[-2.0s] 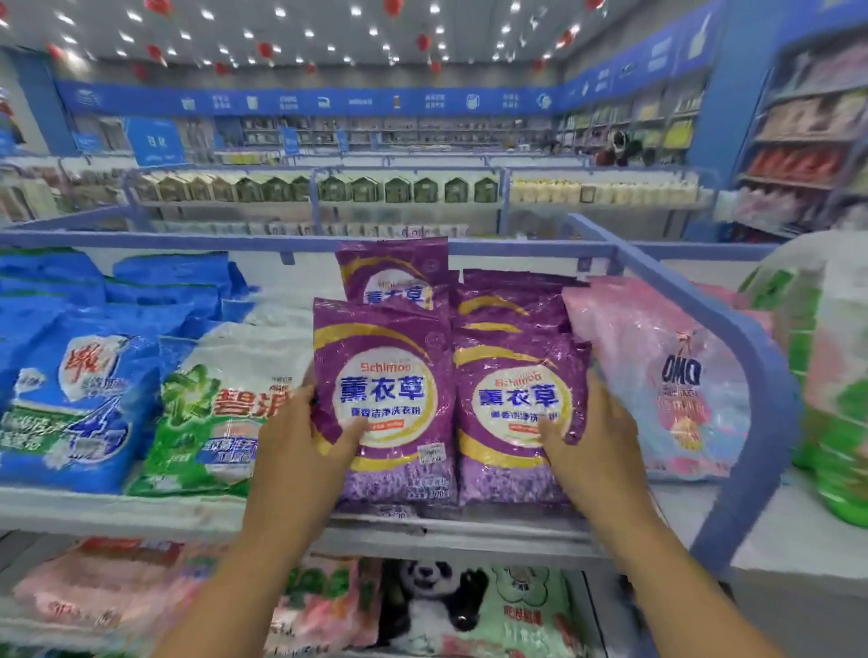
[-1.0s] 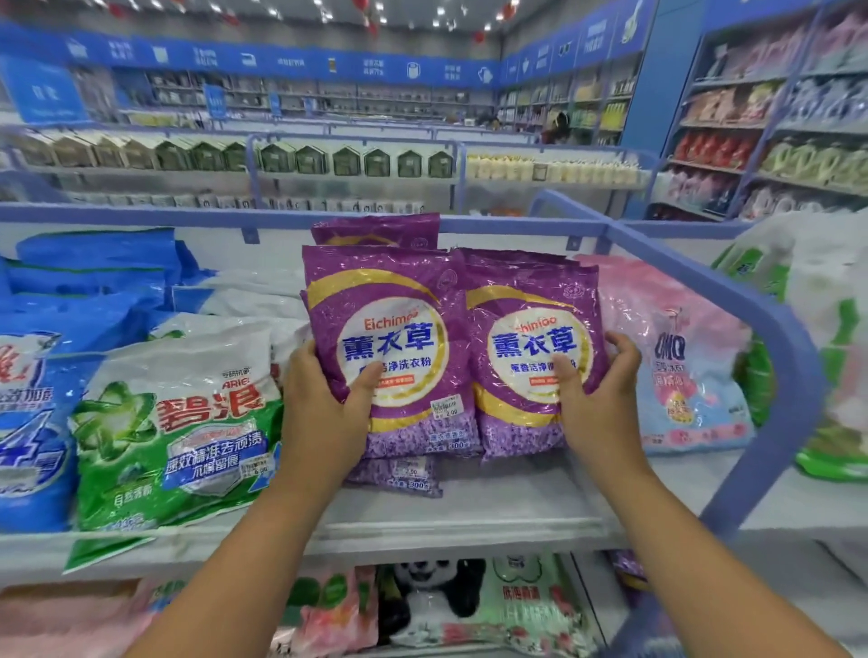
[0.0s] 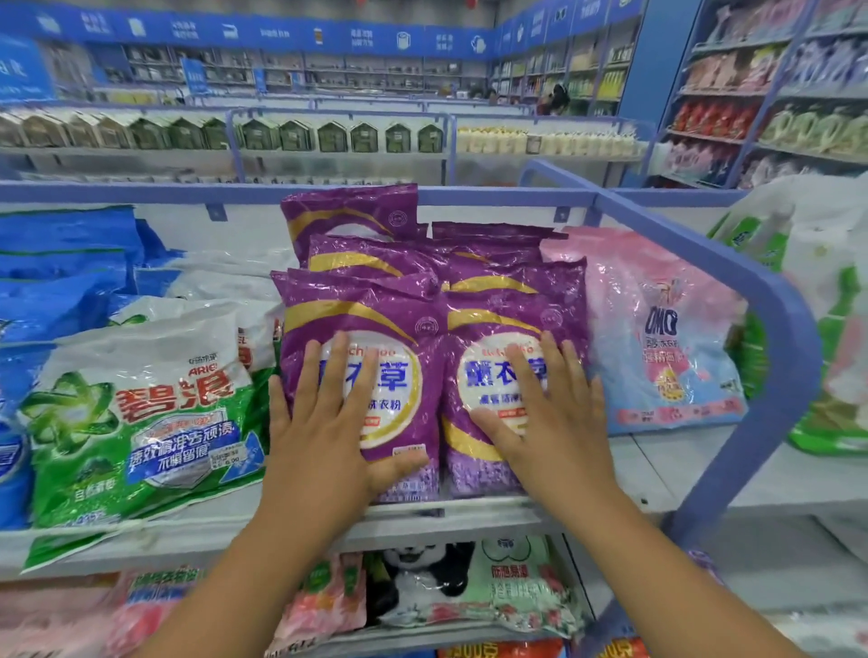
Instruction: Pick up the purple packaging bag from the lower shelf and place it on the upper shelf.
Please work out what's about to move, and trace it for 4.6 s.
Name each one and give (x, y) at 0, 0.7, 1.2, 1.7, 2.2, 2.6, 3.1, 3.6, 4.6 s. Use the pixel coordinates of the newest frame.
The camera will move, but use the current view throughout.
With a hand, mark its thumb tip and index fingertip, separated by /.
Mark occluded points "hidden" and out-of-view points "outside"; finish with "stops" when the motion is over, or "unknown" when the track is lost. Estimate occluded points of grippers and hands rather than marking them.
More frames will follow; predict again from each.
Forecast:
purple detergent bag: hidden hidden (689, 579) (689, 579) (689, 579) (689, 579) (726, 595) (716, 609) outside
purple detergent bag: hidden hidden (668, 521) (668, 521) (668, 521) (668, 527) (695, 535) (734, 560) outside
left hand: (426, 445)/(371, 349) (396, 468)/(370, 391) outside/(559, 596) outside (719, 641)/(670, 578) (663, 590)/(631, 585) (681, 597)/(674, 608) (705, 605)/(682, 618) outside
right hand: (480, 405)/(512, 343) (494, 433)/(519, 374) outside/(641, 592) outside/(799, 643) (746, 617)/(735, 564) (685, 540)/(687, 527) (706, 560)/(699, 557) (737, 567)/(729, 564) outside

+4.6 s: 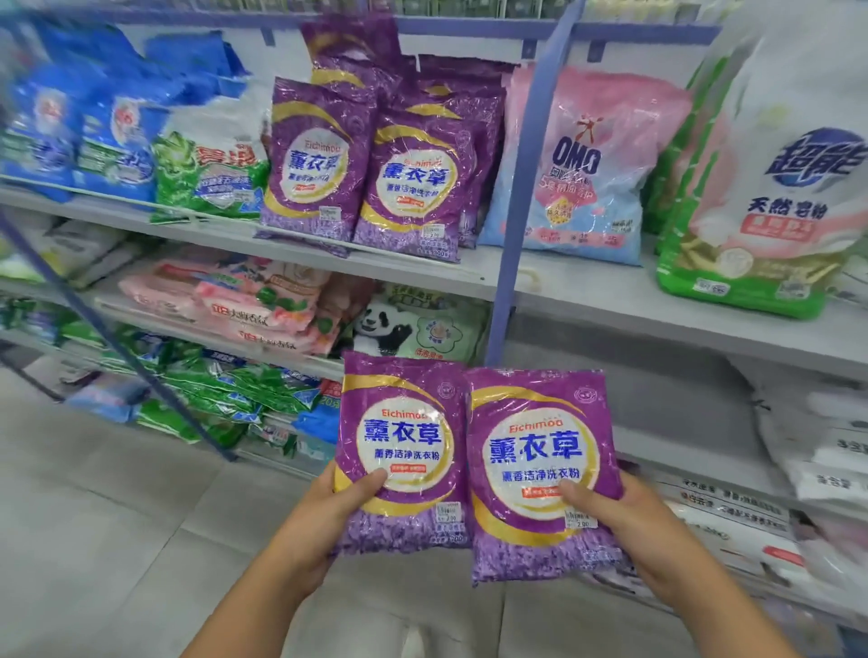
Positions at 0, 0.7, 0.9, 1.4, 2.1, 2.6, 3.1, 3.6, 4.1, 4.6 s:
purple detergent bag: (403, 452) (160, 317) (172, 267) (290, 122) (406, 182) (415, 181) (421, 146) (422, 176) (422, 185) (427, 194)
purple detergent bag: (542, 471) (337, 312) (340, 271) (423, 176) hidden hidden hidden hidden hidden hidden
left hand: (390, 482)/(387, 456) (114, 344)/(177, 324) (143, 289)/(175, 278) (263, 138)/(288, 144) (383, 179)/(367, 179) (400, 175)/(370, 146) (412, 168)/(383, 118) (417, 169)/(383, 125) (412, 150)/(380, 113) (359, 149)/(340, 97)
right hand: (558, 489)/(551, 475) (343, 336)/(355, 328) (350, 291)/(361, 281) (419, 183)/(423, 179) (407, 169)/(446, 186) (423, 170)/(449, 166) (423, 149)/(468, 127) (436, 116)/(486, 119) (455, 95)/(499, 87) (455, 139)/(491, 118)

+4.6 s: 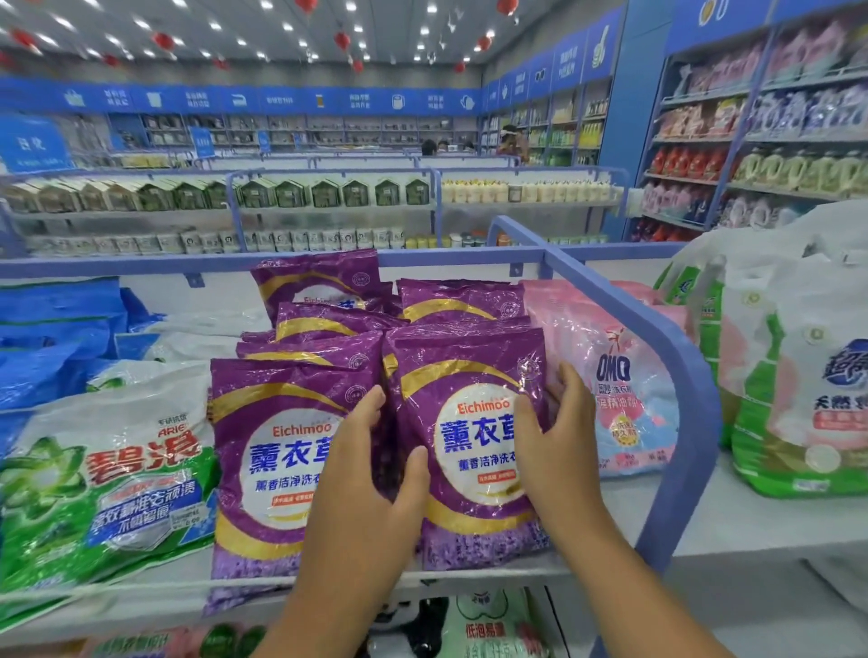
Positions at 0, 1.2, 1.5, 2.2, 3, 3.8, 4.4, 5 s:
purple detergent bag: (289, 471) (301, 457) (285, 463) (305, 462) (305, 462) hidden hidden hidden
purple detergent bag: (320, 284) (320, 284) (320, 284) (308, 274) (296, 369) (317, 432) (304, 390) (307, 438)
left hand: (433, 448)/(387, 381) (270, 393)/(250, 377) (312, 441)/(233, 370) (331, 433)/(289, 363) (151, 447)/(218, 442) (310, 461)/(296, 431) (293, 425)/(257, 383) (299, 427)/(253, 376)
right hand: (524, 391)/(551, 359) (311, 432)/(376, 401) (332, 266)/(354, 248) (344, 206)/(348, 215) (323, 217)/(324, 219) (291, 472)/(376, 422) (280, 441)/(339, 383) (301, 450)/(391, 395)

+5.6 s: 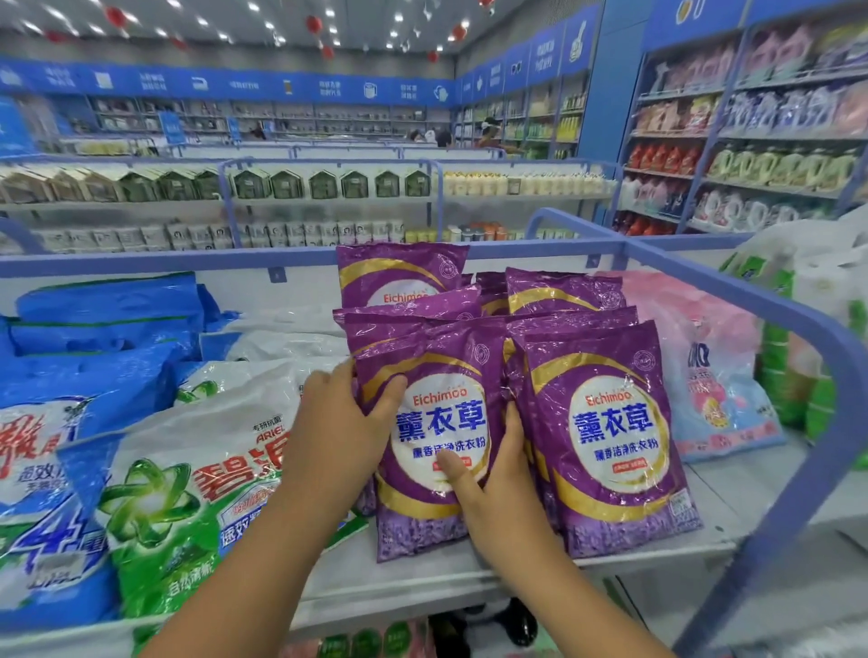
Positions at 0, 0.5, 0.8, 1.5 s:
green and white Ariel bag: (210, 495) (210, 495) (229, 495) (276, 443)
left hand: (404, 371)/(380, 368) (416, 340)/(380, 347) (296, 444)/(276, 412) (228, 505)/(167, 432)
right hand: (441, 449)/(512, 392) (448, 441)/(512, 394) (403, 497)/(411, 439) (306, 415)/(325, 407)

